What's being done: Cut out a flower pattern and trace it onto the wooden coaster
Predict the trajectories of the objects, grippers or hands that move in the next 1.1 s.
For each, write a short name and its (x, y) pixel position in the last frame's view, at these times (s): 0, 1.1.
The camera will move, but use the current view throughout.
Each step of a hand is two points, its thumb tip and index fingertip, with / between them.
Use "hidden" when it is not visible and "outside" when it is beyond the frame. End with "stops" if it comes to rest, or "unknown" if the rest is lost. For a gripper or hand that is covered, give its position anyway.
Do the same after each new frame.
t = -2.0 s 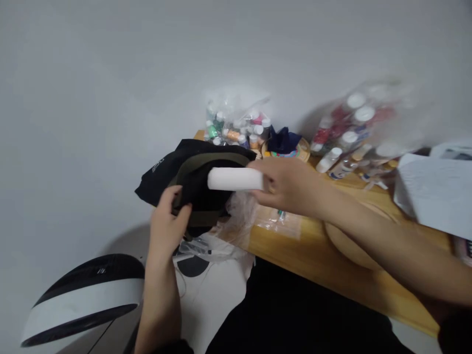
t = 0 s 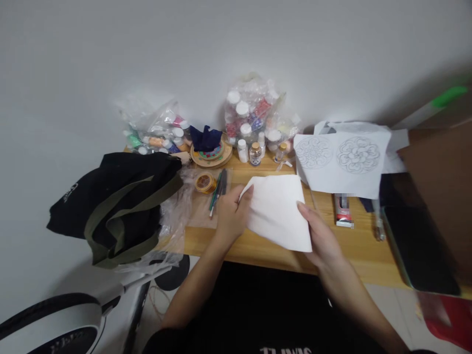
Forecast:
white tissue roll: (286, 212) (377, 221)
right hand: (295, 202)/(277, 206) (380, 213)/(365, 215)

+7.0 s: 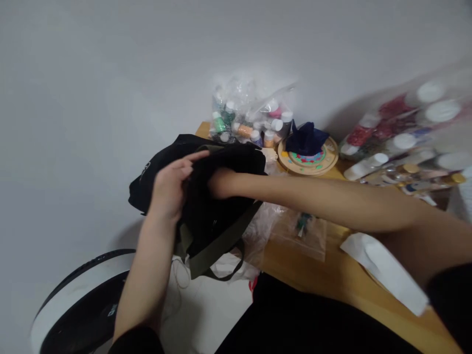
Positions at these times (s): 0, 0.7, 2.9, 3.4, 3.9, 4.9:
black tote bag with olive straps: (203, 197) (199, 194) (214, 198) (207, 195) (197, 198) (193, 198)
left hand: (194, 171)/(195, 177) (232, 216)/(218, 213) (175, 179)/(169, 191) (195, 196)/(180, 207) (228, 222)/(217, 225) (204, 234)/(195, 221)
right hand: (221, 198)/(219, 199) (256, 178)/(256, 169) unknown

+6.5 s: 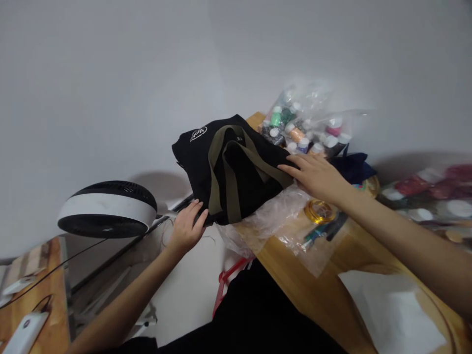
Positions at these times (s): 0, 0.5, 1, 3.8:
black tote bag with olive straps: (232, 169) (234, 165) (213, 147) (219, 146)
left hand: (203, 220)/(209, 212) (180, 189)/(172, 190) unknown
right hand: (297, 174)/(281, 166) (295, 122)/(284, 125) (223, 138)/(221, 120) (214, 214)/(216, 190)

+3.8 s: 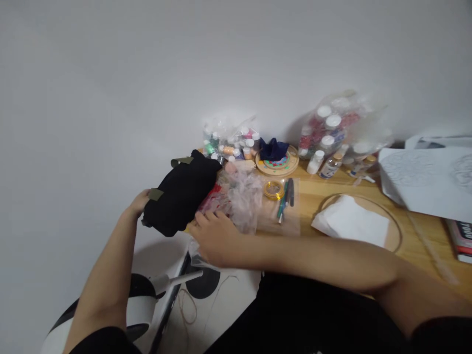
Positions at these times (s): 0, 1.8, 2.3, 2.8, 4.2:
black tote bag with olive straps: (181, 192) (210, 186) stops
white tissue sheet: (352, 221) (340, 239) (378, 238) (378, 235) (336, 214)
plain round wooden coaster: (359, 224) (359, 224) (355, 224) (364, 219) (372, 208)
left hand: (164, 193)/(157, 192) (330, 221)/(325, 204) (324, 222)/(320, 213) (341, 222)/(330, 203) (355, 211)/(327, 196)
right hand: (195, 246)/(189, 226) (374, 218)/(373, 222) (418, 223)/(405, 221) (424, 225)/(408, 221) (362, 224)/(356, 233)

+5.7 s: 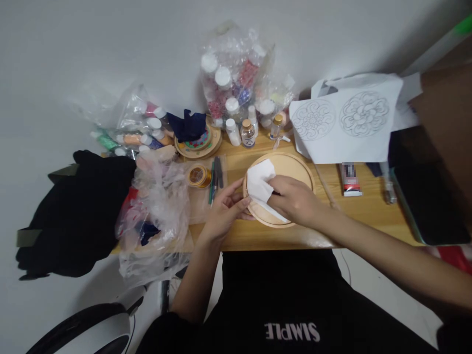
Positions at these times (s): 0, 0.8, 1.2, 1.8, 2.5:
white tissue sheet: (264, 187) (285, 191) (266, 161) (251, 178) (321, 173)
plain round wooden coaster: (279, 190) (263, 173) (268, 182) (263, 181) (273, 180)
left hand: (255, 200)/(249, 177) (239, 187)/(230, 169) (246, 192)/(236, 175) (243, 191)/(234, 177) (246, 191)/(238, 178)
right hand: (264, 193)/(268, 200) (280, 194)/(285, 201) (265, 167)/(261, 167) (248, 182)/(245, 181) (311, 154)/(302, 147)

